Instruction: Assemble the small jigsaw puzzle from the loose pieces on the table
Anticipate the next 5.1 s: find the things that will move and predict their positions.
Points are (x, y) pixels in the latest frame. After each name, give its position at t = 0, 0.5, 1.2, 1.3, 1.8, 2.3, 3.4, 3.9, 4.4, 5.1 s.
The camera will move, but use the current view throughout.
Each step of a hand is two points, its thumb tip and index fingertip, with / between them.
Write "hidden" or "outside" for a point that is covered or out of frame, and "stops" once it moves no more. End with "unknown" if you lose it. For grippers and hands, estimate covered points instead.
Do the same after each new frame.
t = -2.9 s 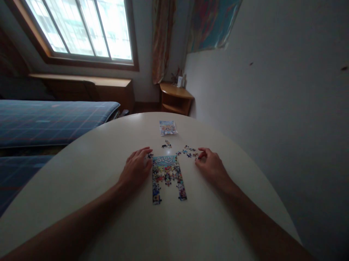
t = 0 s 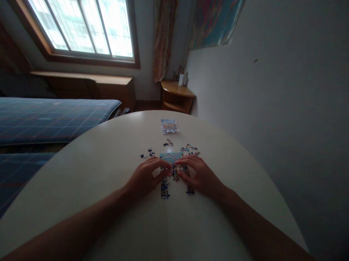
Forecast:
left hand: (168, 169)/(170, 169) (170, 174)/(173, 174) (170, 175)/(171, 177) (170, 175)/(171, 176) (168, 175)/(168, 174) (163, 168)/(163, 170) (165, 171)/(166, 170) (167, 177)/(171, 177) (168, 179)/(171, 180) (168, 180)/(171, 180)

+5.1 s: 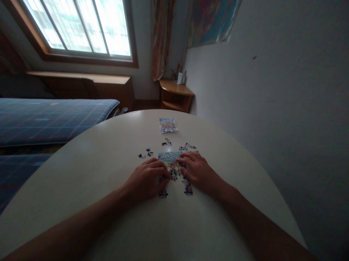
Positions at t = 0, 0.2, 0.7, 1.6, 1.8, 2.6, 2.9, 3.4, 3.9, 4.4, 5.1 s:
left hand: (167, 179)/(170, 179) (166, 173)/(168, 174) (165, 172)/(168, 165) (166, 174)/(168, 165) (166, 174)/(168, 165) (166, 173)/(168, 165) (166, 173)/(167, 165) (166, 175)/(168, 166) (166, 173)/(168, 166) (166, 174)/(168, 166) (150, 160)/(153, 150)
right hand: (181, 168)/(176, 159) (181, 168)/(176, 160) (181, 168)/(176, 160) (179, 171)/(173, 167) (176, 180)/(170, 178) (176, 187)/(168, 183) (176, 187)/(169, 182) (179, 175)/(171, 174) (178, 177)/(172, 177) (185, 162)/(181, 156) (191, 158)/(189, 150)

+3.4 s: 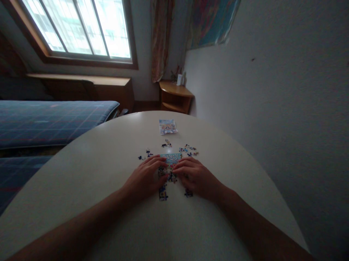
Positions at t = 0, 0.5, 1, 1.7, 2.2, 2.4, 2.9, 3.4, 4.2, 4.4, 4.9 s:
small colorful puzzle piece: hidden hidden hidden hidden (189, 154) (189, 154) (189, 154) (189, 154) (187, 157) (177, 166) (171, 170)
left hand: (166, 176)/(168, 167) (166, 175)/(168, 167) (166, 176)/(169, 167) (150, 161)/(153, 152) (145, 163)/(150, 149) (147, 163)/(152, 151) (148, 165)/(153, 153) (148, 165)/(154, 154) (156, 164)/(161, 158) (165, 170)/(169, 166) (168, 174)/(170, 170)
right hand: (179, 177)/(171, 175) (178, 178)/(172, 178) (185, 163)/(181, 157) (191, 159)/(189, 151) (192, 159)/(190, 150) (195, 158)/(194, 149) (195, 157)/(198, 148) (195, 157)/(197, 150) (188, 158)/(187, 155) (177, 168)/(176, 163) (174, 174)/(171, 172)

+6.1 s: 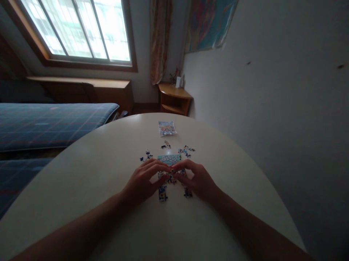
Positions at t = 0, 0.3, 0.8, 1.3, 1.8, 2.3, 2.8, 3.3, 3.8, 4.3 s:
left hand: (169, 176)/(171, 172) (169, 177)/(171, 174) (169, 178)/(165, 174) (167, 173)/(169, 171) (163, 172)/(163, 169) (164, 175)/(164, 172) (164, 175)/(164, 173) (164, 176)/(165, 173) (164, 176)/(165, 173) (159, 168)/(162, 163)
right hand: (173, 175)/(173, 169) (174, 174)/(172, 171) (172, 178)/(170, 174) (177, 168)/(173, 165) (178, 174)/(173, 166) stops

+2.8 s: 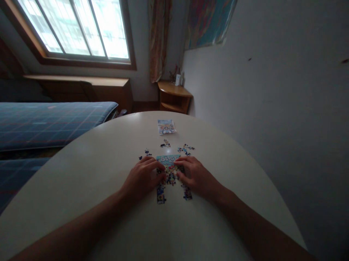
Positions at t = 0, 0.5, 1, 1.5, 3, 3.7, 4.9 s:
left hand: (163, 174)/(164, 171) (163, 174)/(164, 172) (163, 175)/(165, 172) (159, 167)/(161, 161) (160, 169)/(160, 158) (165, 176)/(165, 161) (165, 175)/(165, 163)
right hand: (177, 173)/(172, 164) (177, 173)/(173, 165) (177, 173)/(172, 165) (176, 175)/(170, 168) (173, 182)/(165, 174) (177, 172)/(172, 166) (198, 157)/(193, 146)

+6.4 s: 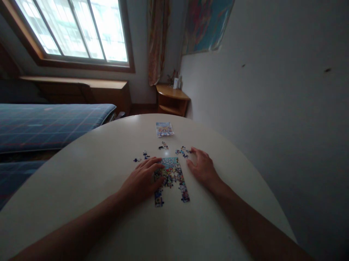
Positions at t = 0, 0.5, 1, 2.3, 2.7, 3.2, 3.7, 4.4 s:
small colorful puzzle piece: (190, 151) (189, 152) (191, 156) (187, 162) (178, 167) (168, 173) (166, 175) hidden
left hand: (162, 177)/(165, 168) (162, 177)/(165, 168) (159, 175)/(164, 168) (159, 175)/(165, 168) (162, 174)/(166, 166) (165, 176)/(165, 179) (161, 171)/(160, 176) (162, 172)/(159, 178)
right hand: (189, 159)/(190, 148) (188, 159)/(188, 148) (194, 161)/(188, 152) (190, 163)/(184, 155) (179, 168)/(176, 155) (172, 177)/(168, 163) (177, 181)/(166, 178) (174, 174)/(168, 166)

